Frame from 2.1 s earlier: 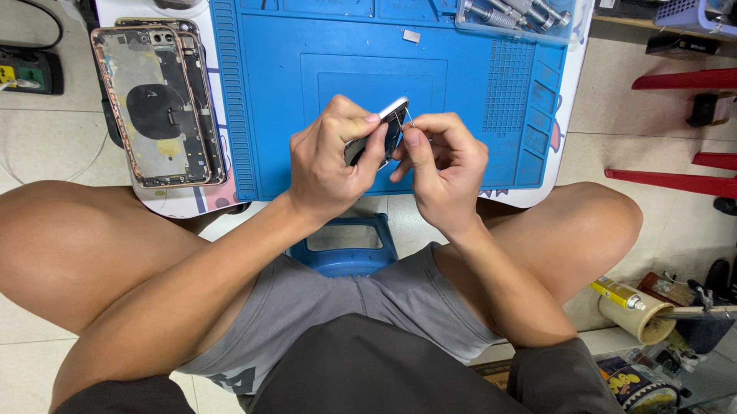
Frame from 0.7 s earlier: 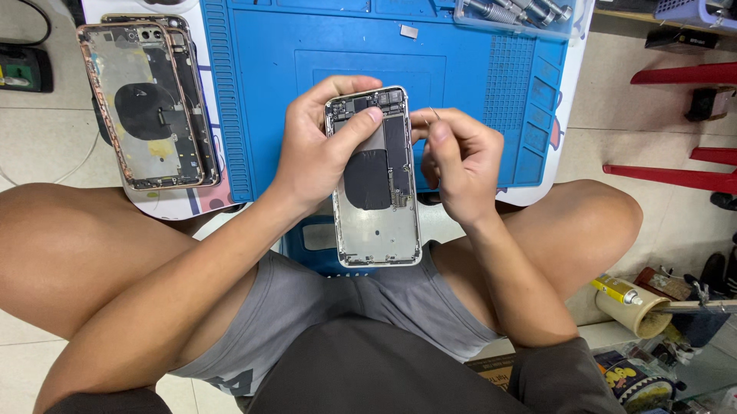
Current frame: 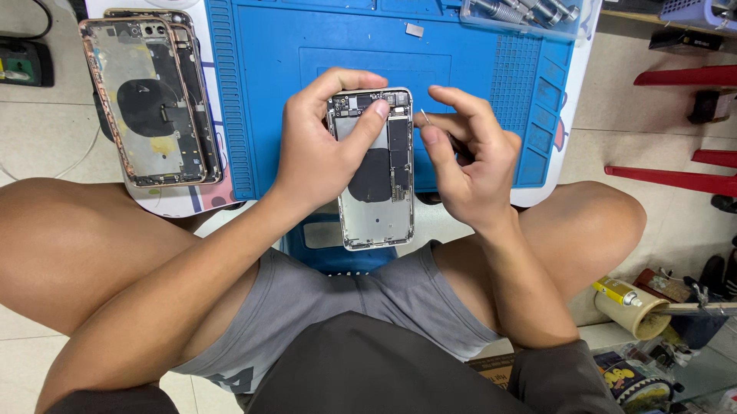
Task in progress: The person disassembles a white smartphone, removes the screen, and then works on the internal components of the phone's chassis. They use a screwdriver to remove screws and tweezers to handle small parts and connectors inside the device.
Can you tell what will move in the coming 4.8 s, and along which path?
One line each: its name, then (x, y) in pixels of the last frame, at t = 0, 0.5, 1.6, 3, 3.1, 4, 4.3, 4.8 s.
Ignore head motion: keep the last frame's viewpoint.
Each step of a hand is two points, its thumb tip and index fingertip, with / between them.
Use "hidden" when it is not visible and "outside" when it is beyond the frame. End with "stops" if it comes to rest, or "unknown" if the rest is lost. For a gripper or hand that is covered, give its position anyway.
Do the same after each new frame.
white smartphone chassis: (373, 170) (369, 171) (360, 178) (357, 174) (357, 174) (356, 174) (362, 177) (369, 178)
curved metal tweezers: (450, 140) (436, 142) (425, 142) (431, 134) (431, 134) (433, 135) (440, 128) (446, 137)
left hand: (383, 101)/(385, 87) (384, 104)/(383, 93) (374, 110)/(380, 107) (378, 112)/(379, 111) (378, 110)/(379, 110) (376, 109)/(382, 106) (386, 102)/(393, 97) (402, 125)/(404, 105)
right hand: (429, 126)/(438, 94) (410, 130)/(414, 97) (398, 130)/(402, 116) (404, 114)/(402, 120) (403, 113)/(401, 119) (407, 114)/(402, 118) (427, 117)/(423, 116) (438, 142)/(441, 131)

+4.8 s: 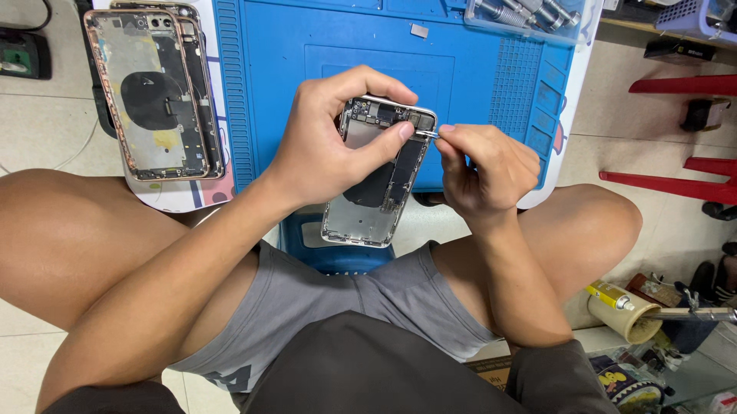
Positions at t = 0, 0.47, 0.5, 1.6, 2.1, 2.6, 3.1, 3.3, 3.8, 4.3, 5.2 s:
white smartphone chassis: (375, 175) (376, 162) (376, 162) (379, 169) (379, 163) (373, 146) (359, 130) (362, 121) (367, 125) stops
curved metal tweezers: (451, 137) (469, 139) (468, 135) (440, 134) (438, 121) (438, 112) (427, 102) (432, 93) (433, 95) (433, 98) (429, 92)
left hand: (410, 123)/(412, 103) (409, 124)/(410, 110) (408, 125)/(410, 111) (399, 129)/(404, 99) (399, 124)/(400, 100) (398, 105)/(391, 82) (393, 91)/(386, 90) (389, 82)/(384, 79) (391, 83)/(391, 76) (391, 80)/(385, 82) (384, 89)/(372, 95)
right hand: (444, 141)/(447, 131) (484, 153)/(443, 117) (468, 148)/(439, 116) (408, 136)/(408, 131) (413, 124)/(421, 126) (408, 106)/(423, 122) (395, 97)/(399, 102) (395, 86)/(397, 92) (399, 89)/(402, 93) (409, 87)/(403, 88) (402, 89)/(417, 99)

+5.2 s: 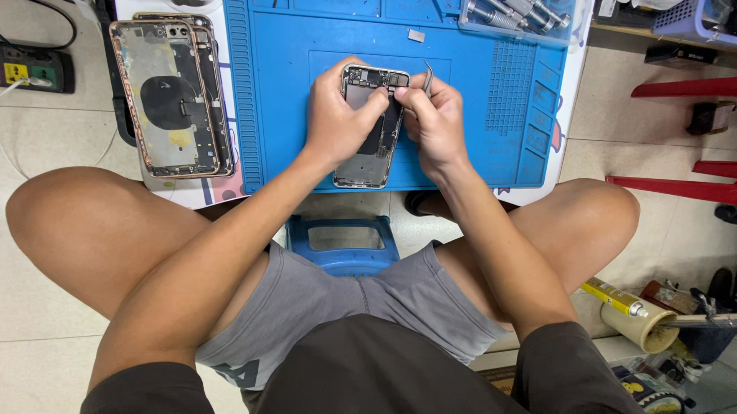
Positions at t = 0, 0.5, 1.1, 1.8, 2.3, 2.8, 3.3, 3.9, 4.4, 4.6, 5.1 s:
white smartphone chassis: (371, 128) (370, 126) (375, 128) (429, 119) (435, 118) (416, 85) (397, 98) (394, 80) (386, 76) (381, 76) (373, 93)
curved metal tweezers: (426, 92) (426, 97) (430, 118) (488, 95) (513, 96) (513, 92) (483, 96) (507, 102) (511, 106) (506, 107) (471, 109)
left hand: (382, 88)/(371, 94) (388, 84)/(374, 91) (384, 81)/(366, 85) (384, 90)/(393, 79) (383, 91)/(398, 82) (362, 77)/(362, 73) (361, 82)/(347, 79) (330, 55)/(335, 58) (327, 47)/(331, 39) (325, 45)/(327, 39) (351, 65)/(351, 60)
right hand: (400, 90)/(415, 98) (399, 91)/(409, 101) (401, 115)/(402, 107) (456, 91)/(457, 80) (464, 85)/(473, 87) (482, 78)/(478, 63) (449, 82)/(444, 63) (488, 75)/(476, 59) (476, 87)/(471, 72) (469, 89)/(467, 80) (430, 100)/(430, 97)

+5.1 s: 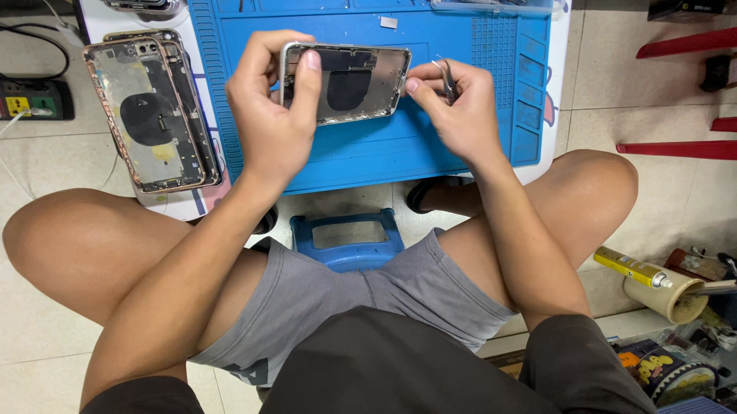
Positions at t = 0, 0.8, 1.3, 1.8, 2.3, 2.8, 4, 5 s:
white smartphone chassis: (344, 83) (339, 79) (333, 99) (353, 108) (379, 141) (379, 141) (376, 143) (369, 144)
curved metal tweezers: (449, 87) (448, 84) (474, 75) stops
left hand: (313, 56)/(313, 50) (310, 61)/(305, 50) (300, 102)/(297, 88) (338, 78)/(340, 72) (378, 121)/(367, 86) (376, 126)/(369, 81) (377, 125)/(369, 85) (369, 101)/(367, 88)
right hand: (408, 83)/(407, 80) (432, 87)/(427, 83) (465, 77)/(458, 67) (390, 97)/(378, 81) (384, 109)/(387, 113) (382, 107)/(381, 115) (386, 105)/(383, 116) (396, 102)/(376, 97)

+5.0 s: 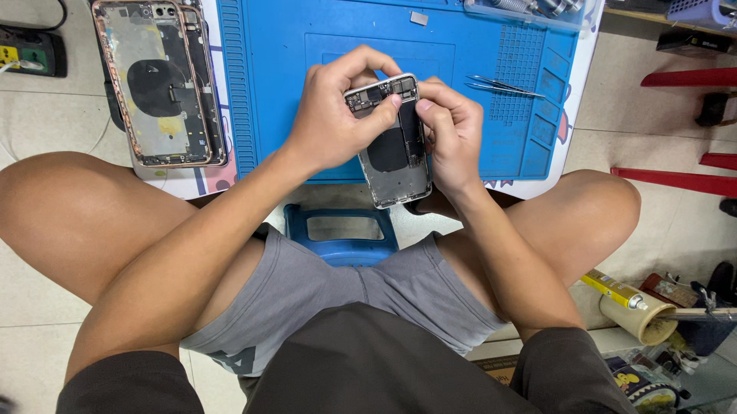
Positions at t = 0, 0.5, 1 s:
left hand: (396, 98)/(396, 84) (389, 86)/(396, 74) (400, 98)/(407, 64)
right hand: (421, 102)/(400, 94) (445, 43)/(440, 36) (423, 18)/(424, 18)

